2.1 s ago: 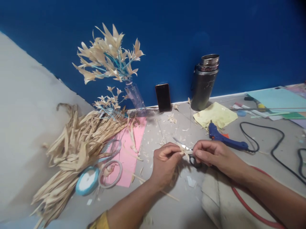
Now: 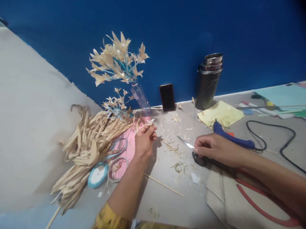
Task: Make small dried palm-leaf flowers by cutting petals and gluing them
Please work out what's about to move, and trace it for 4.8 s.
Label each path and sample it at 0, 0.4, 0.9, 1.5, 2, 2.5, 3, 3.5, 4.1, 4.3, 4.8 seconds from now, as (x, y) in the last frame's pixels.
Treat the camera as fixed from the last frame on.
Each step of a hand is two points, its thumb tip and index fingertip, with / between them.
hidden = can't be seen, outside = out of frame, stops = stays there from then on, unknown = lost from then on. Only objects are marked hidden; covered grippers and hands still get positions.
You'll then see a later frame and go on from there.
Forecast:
small dried palm-leaf flower: (150, 123) (151, 125) (148, 124) (149, 124) (169, 133) (169, 134) (170, 134) (172, 134) (172, 137) (172, 139) (174, 143)
thin bare wire stem: (164, 125) (163, 124) (161, 122) (158, 119) (176, 145) (175, 150) (177, 150) stops
left hand: (157, 126)/(154, 127) (157, 126)/(155, 126) (154, 126)/(151, 126) (155, 126)/(153, 126) (170, 135)/(171, 134) (171, 135)/(172, 135) (172, 136)/(173, 135) (176, 139)/(176, 139) (177, 140)/(177, 142) (177, 141)/(179, 145) (178, 145)/(181, 149)
right hand: (191, 149)/(199, 155) (160, 128)/(163, 124) (158, 127)/(159, 122) (162, 120)/(161, 121) (180, 147)/(181, 151) (179, 154)/(180, 158) (180, 154)/(181, 157) (180, 156)/(183, 160) (181, 154)/(184, 159) (182, 153)/(187, 162) (182, 152)/(186, 162)

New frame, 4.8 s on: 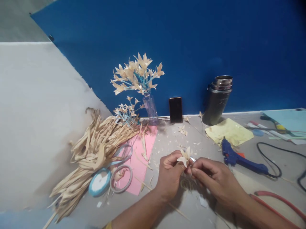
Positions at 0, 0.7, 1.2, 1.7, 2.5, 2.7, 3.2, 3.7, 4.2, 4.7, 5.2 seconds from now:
small dried palm-leaf flower: (185, 157) (185, 154) (189, 160) (188, 157) (183, 155) (184, 156) (185, 157) (184, 154) (182, 153) (183, 153) (178, 149)
left hand: (190, 160)/(192, 165) (191, 158)/(189, 160) (194, 163)/(188, 166) (192, 163)/(185, 163) (190, 159)/(185, 163) (191, 159)/(184, 162) (194, 163)/(185, 165) (193, 161)/(187, 163) (190, 158)/(185, 163) (189, 159)/(188, 162) (185, 156)/(185, 160)
right hand: (193, 169)/(196, 180) (193, 168)/(193, 177) (193, 169)/(193, 177) (191, 170)/(189, 179) (190, 170)/(190, 178) (190, 173)/(192, 181) (190, 172)/(187, 180) (190, 171)/(190, 179) (190, 172)/(190, 178) (190, 173)/(190, 179) (190, 174)/(191, 181)

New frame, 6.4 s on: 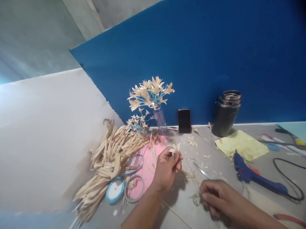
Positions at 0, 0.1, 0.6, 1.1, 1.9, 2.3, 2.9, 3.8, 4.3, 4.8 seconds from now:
small dried palm-leaf flower: (175, 149) (180, 153) (181, 154) (174, 149) (183, 153) (200, 164) (217, 169) (216, 166) (213, 164) (211, 164)
thin wire stem with palm-leaf bud: (198, 134) (198, 134) (198, 134) (194, 134) (196, 157) (212, 169) (226, 174) (227, 169) (229, 172) (219, 178)
left hand: (180, 153)/(176, 156) (183, 154)/(180, 157) (182, 155)/(182, 157) (176, 150)/(175, 157) (187, 157)/(185, 160) (205, 169)/(199, 173) (222, 174)/(215, 175) (220, 167)/(214, 170) stops
right hand: (201, 199)/(205, 204) (201, 195)/(202, 199) (208, 158)/(207, 165) (196, 135)/(194, 134) (204, 155)/(199, 156) (221, 169)/(218, 171) (226, 171)/(225, 178) (226, 171)/(225, 172) (225, 172)/(227, 175) (223, 184)/(217, 163)

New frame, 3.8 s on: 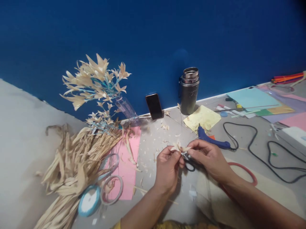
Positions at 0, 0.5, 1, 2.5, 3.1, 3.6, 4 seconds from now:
thin wire stem with palm-leaf bud: (187, 149) (190, 152) (184, 158) (184, 156) (184, 154) (182, 157) (185, 153)
left hand: (182, 149)/(179, 152) (182, 151)/(180, 153) (183, 151)/(178, 154) (179, 148)/(174, 150) (178, 148)/(174, 150) (181, 150)/(176, 151) (186, 155)/(180, 155)
right hand: (187, 151)/(187, 151) (187, 152)/(189, 152) (187, 161)/(182, 144) (187, 157)/(183, 147) (186, 151)/(187, 153) (184, 158)/(187, 162) (186, 153)/(190, 154)

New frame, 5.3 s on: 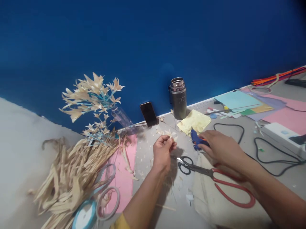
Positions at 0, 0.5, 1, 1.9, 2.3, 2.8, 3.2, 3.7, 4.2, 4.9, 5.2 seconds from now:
small dried palm-leaf flower: (171, 135) (178, 125) (179, 125) (180, 125) (180, 125) (179, 124) (182, 123) (186, 127) (188, 126) (190, 127) (195, 127)
blue hot glue gun: (199, 141) (198, 141) (210, 126) (200, 129) (200, 130) (199, 131) (192, 137) (202, 139) stops
thin wire stem with palm-leaf bud: (175, 135) hidden hidden (183, 127) (183, 128) (183, 127) hidden hidden hidden hidden (198, 127)
left hand: (175, 137)/(169, 140) (180, 123)/(176, 127) (179, 124)/(176, 126) (182, 123)/(179, 127) (182, 124)/(179, 127) (182, 124)/(178, 127) (185, 125)/(181, 127) (187, 125)/(184, 128) (191, 127)/(187, 129) (194, 128)/(190, 129) (197, 130)/(194, 133)
right hand: (199, 145)/(198, 143) (204, 146)/(200, 140) (210, 132)/(205, 133) (202, 134)/(201, 140) unknown

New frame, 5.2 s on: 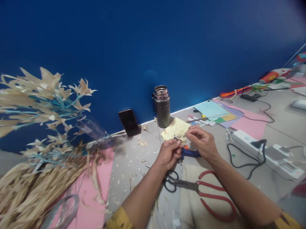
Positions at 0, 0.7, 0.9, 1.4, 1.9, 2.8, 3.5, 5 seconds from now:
left hand: (183, 142)/(180, 145) (184, 143)/(181, 146) (185, 143)/(181, 146) (185, 143)/(183, 147) (183, 141)/(179, 144) (183, 142)/(181, 145) (176, 143)/(179, 143) (181, 144)/(181, 143)
right hand: (187, 134)/(186, 136) (184, 136)/(184, 138) (184, 136)/(183, 138) (183, 137)/(182, 139) (182, 140)/(183, 139) (183, 139)/(185, 142) (186, 137)/(184, 140) (187, 137)/(186, 140)

